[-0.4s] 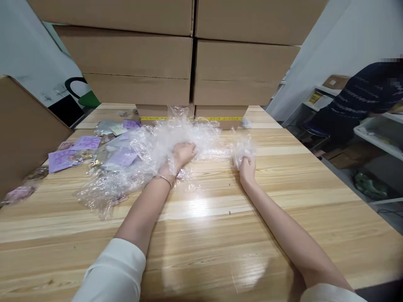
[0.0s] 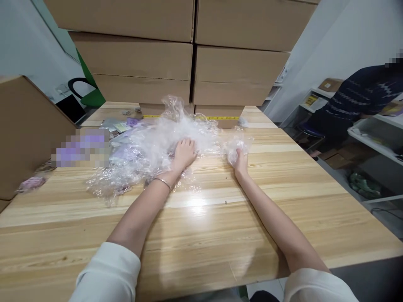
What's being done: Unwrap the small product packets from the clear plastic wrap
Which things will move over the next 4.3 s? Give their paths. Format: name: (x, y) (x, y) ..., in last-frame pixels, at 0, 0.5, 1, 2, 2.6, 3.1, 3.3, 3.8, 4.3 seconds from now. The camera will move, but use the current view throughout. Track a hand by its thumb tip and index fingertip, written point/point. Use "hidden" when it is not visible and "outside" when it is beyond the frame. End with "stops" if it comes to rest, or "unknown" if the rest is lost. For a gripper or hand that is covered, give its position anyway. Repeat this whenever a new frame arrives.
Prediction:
clear plastic wrap sheet: (236, 147) (257, 167) (198, 216) (213, 269) (238, 266) outside outside (226, 290) (224, 261)
pile of crumpled clear plastic wrap: (157, 148) (161, 156) stops
left hand: (196, 151)/(193, 144) (203, 182)/(201, 167) (192, 212)/(196, 194) (180, 193)/(179, 187) (177, 211)/(176, 212) (213, 255)/(201, 220) (192, 239)/(196, 239) (178, 244)/(166, 238) (180, 229)/(172, 246)
right hand: (238, 149)/(240, 143) (250, 174)/(266, 159) (207, 203)/(203, 181) (192, 225)/(193, 227) (234, 204)/(230, 213) (236, 231)/(207, 227) (263, 226)/(224, 201) (259, 208)/(245, 187) (257, 198)/(261, 182)

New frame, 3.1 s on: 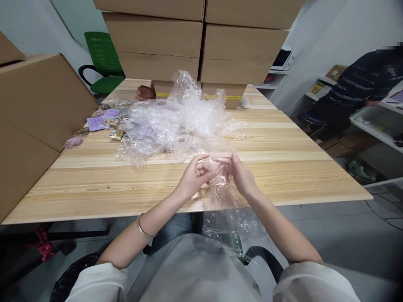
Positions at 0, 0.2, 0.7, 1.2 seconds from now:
clear plastic wrap sheet: (224, 201) (242, 198) (224, 200) (223, 193)
left hand: (216, 170)/(207, 158) (201, 164)/(204, 171) (192, 167)/(182, 169) (190, 170)/(185, 182)
right hand: (232, 151)/(211, 161) (250, 146)/(224, 145) (250, 150)/(242, 143) (250, 151)/(255, 142)

